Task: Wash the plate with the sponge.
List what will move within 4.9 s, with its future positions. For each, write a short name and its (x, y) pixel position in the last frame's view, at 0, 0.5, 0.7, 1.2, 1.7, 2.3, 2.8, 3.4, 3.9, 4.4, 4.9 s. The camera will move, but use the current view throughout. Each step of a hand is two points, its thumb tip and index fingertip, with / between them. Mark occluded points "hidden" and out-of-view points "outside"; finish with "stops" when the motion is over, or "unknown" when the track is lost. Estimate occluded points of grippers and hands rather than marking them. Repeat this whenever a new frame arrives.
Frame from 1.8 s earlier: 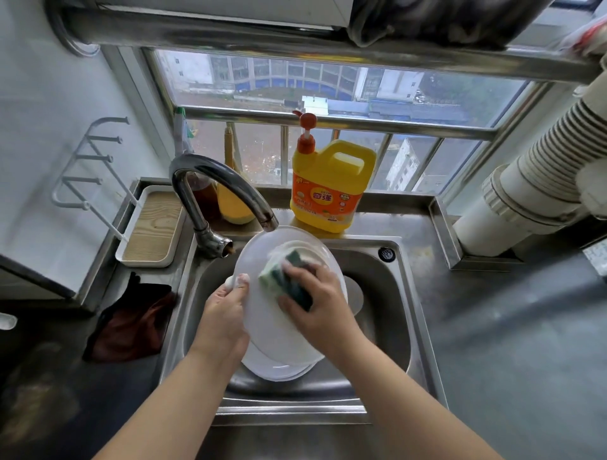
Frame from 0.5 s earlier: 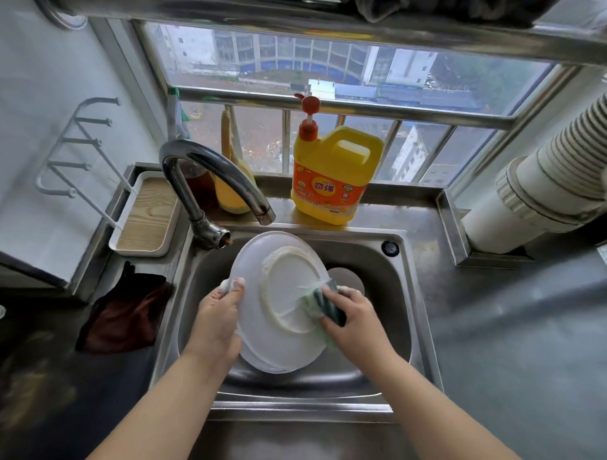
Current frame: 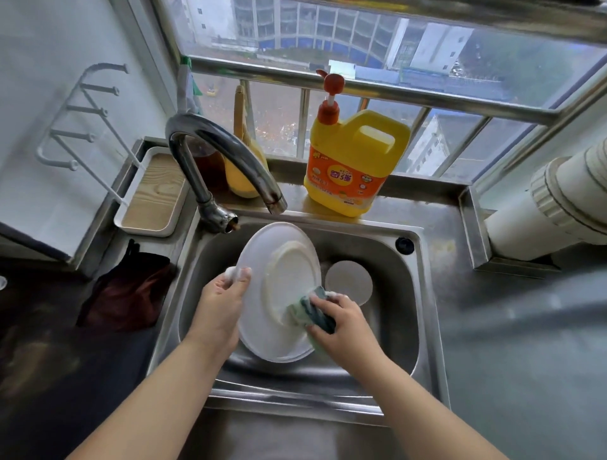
white plate: (278, 291) (261, 287) (267, 289) (271, 303) (277, 310) (259, 310) (274, 281) (265, 290) (252, 290) (249, 285) (256, 288)
white plate: (289, 309) (289, 309) (289, 309) (289, 309) (288, 316) (291, 325) (338, 302) (321, 304) (270, 301) (257, 279) (246, 294)
green sponge: (312, 312) (344, 286) (342, 287) (354, 290) stops
left hand: (247, 267)/(260, 278) (248, 283)/(251, 290) (253, 288)/(253, 295) (256, 309)/(259, 314) (254, 317)/(259, 324) (240, 312)/(240, 321) (262, 290)/(259, 296) (264, 325)/(267, 325) (259, 315)/(260, 314) (261, 320)/(258, 318) (237, 317)/(228, 319)
right hand: (306, 326)/(308, 295) (340, 286)/(352, 280) (341, 287)/(347, 282) (315, 322)/(329, 327) (320, 328)/(331, 326) (328, 322)/(330, 314) (381, 303)/(385, 304) (364, 322)/(370, 311) (307, 311)/(296, 273) (287, 296)/(275, 293) (285, 305)/(284, 309)

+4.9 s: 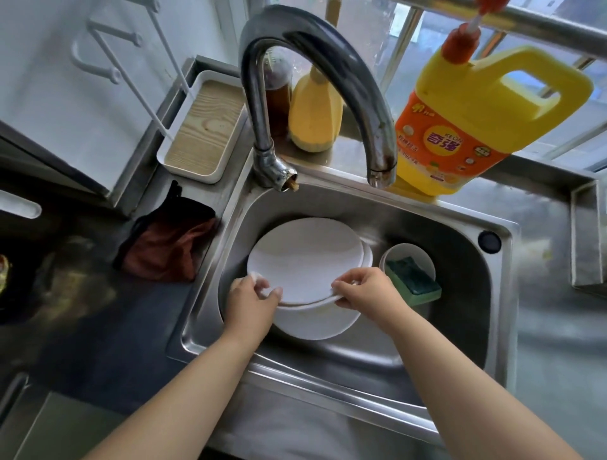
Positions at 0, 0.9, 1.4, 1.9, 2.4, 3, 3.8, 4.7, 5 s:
white plate: (305, 261) (309, 275) (307, 284) (310, 338) stops
white plate: (332, 296) (425, 310) (422, 303) (344, 280) (338, 279) (367, 277) (375, 296) (390, 291) (377, 306)
green sponge: (413, 281) (413, 281) (413, 281) (413, 281) (402, 271) (378, 295) (337, 304) (342, 293) (400, 287)
left hand: (279, 287)/(269, 287) (259, 298)/(263, 284) (275, 302)/(269, 299) (297, 298)/(300, 270) (293, 299)/(295, 273) (305, 288)/(308, 253) (303, 291)/(313, 254) (313, 274)/(329, 244) (303, 271)/(323, 242)
right hand: (335, 285)/(333, 288) (429, 314)/(458, 270) (435, 316)/(441, 297) (391, 298)/(400, 286) (404, 277)/(415, 254) (383, 312)/(369, 284) (337, 324)/(332, 287) (338, 309)/(341, 270) (396, 298)/(399, 265)

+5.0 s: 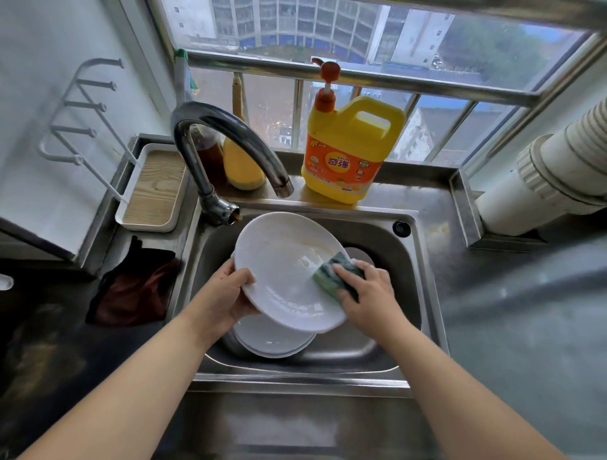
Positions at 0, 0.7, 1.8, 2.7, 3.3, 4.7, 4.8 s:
white plate: (293, 271) (303, 267) (283, 263) (293, 262) (297, 272) (291, 265) (296, 269)
green sponge: (337, 276) (302, 303) (319, 285) (286, 292) (314, 295) (321, 269) (338, 266)
left hand: (255, 279)/(266, 252) (283, 302)/(282, 264) (256, 285)/(259, 257) (259, 282)/(267, 264) (264, 283)/(275, 272) (264, 296)/(272, 262) (269, 296)/(275, 264)
right hand: (335, 285)/(333, 260) (287, 330)/(299, 285) (326, 298)/(316, 275) (292, 311)/(281, 280) (330, 329)/(317, 286) (328, 286)/(317, 260) (342, 278)/(336, 253)

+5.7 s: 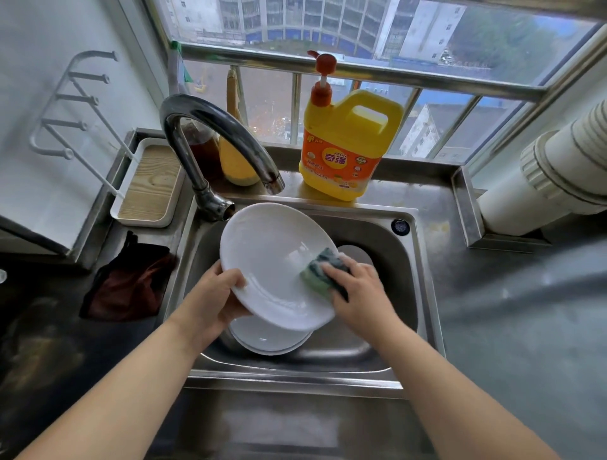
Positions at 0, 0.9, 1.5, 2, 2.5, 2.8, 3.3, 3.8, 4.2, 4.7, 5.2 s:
white plate: (282, 267) (282, 253) (288, 266) (291, 267) (288, 262) (277, 262) (277, 266) (285, 256) (278, 256) (278, 261) (284, 264)
green sponge: (324, 273) (309, 281) (328, 257) (300, 256) (297, 264) (318, 267) (325, 284) (309, 282) (306, 281) (322, 272) (321, 263)
left hand: (247, 282)/(257, 259) (254, 290)/(261, 255) (260, 298)/(271, 261) (267, 300)/(273, 263) (261, 295)/(267, 258) (247, 293)/(259, 257) (241, 273)/(248, 261) (243, 264)/(253, 247) (255, 292)/(258, 253) (248, 284)/(256, 255) (252, 288)/(265, 260)
right hand: (328, 284)/(321, 259) (315, 301)/(307, 274) (328, 272)/(327, 244) (297, 270)/(301, 241) (298, 280)/(295, 250) (323, 280)/(314, 252) (326, 292)/(321, 267) (324, 313)/(314, 275) (305, 295)/(306, 274) (324, 283)/(320, 258) (319, 273)/(319, 244)

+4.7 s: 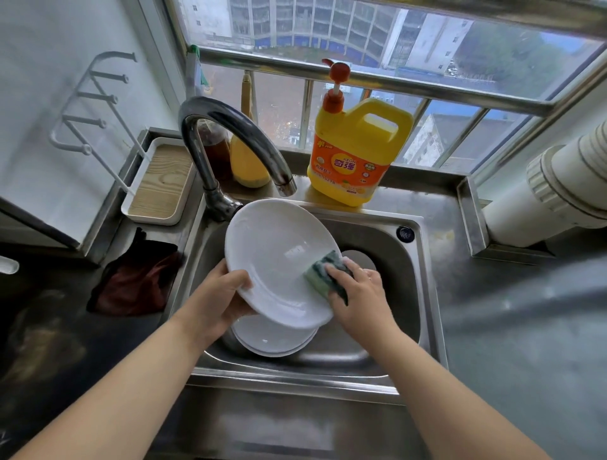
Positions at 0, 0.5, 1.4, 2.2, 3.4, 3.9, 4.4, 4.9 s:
white plate: (285, 263) (290, 266) (303, 277) (276, 254) (307, 260) (325, 256) (323, 285) (314, 286)
green sponge: (327, 275) (327, 266) (333, 257) (315, 297) (342, 289) (340, 284) (320, 238) (310, 239)
left hand: (255, 284)/(263, 256) (259, 288)/(272, 261) (265, 298)/(282, 265) (252, 287)/(253, 250) (297, 295)/(288, 277) (306, 257)/(307, 274) (301, 247)/(314, 258) (290, 251)/(301, 260)
right hand: (329, 286)/(325, 261) (325, 276)/(325, 248) (330, 268)/(334, 240) (316, 312)/(313, 282) (350, 294)/(348, 280) (348, 279)/(333, 243) (317, 256)/(323, 214) (307, 253)/(308, 220)

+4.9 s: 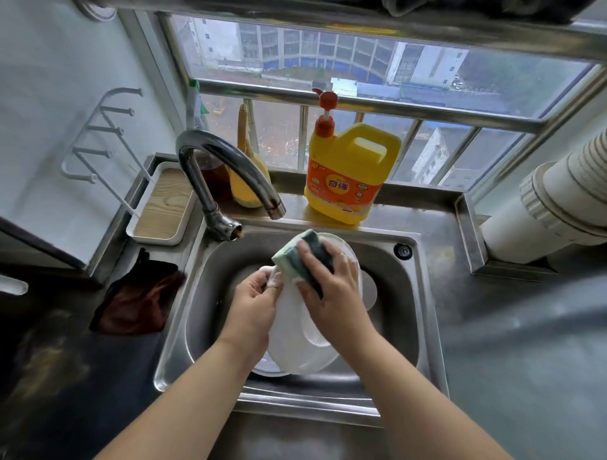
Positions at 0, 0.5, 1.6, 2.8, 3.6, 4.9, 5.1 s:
white plate: (305, 305) (316, 302) (298, 277) (303, 294) (307, 301) (308, 284) (311, 300)
green sponge: (302, 259) (338, 242) (354, 274) (342, 241) (343, 249) (367, 258) (353, 253)
left hand: (283, 272)/(293, 280) (284, 274)/(297, 281) (255, 262)/(266, 268) (277, 261)/(291, 275) (282, 273)/(292, 288) (278, 317)/(273, 288) (266, 273)/(275, 276)
right hand: (298, 273)/(300, 241) (333, 249)/(343, 223) (346, 271)/(361, 260) (330, 242)/(346, 220) (335, 247)/(346, 229) (352, 261)/(367, 237) (341, 264)/(345, 229)

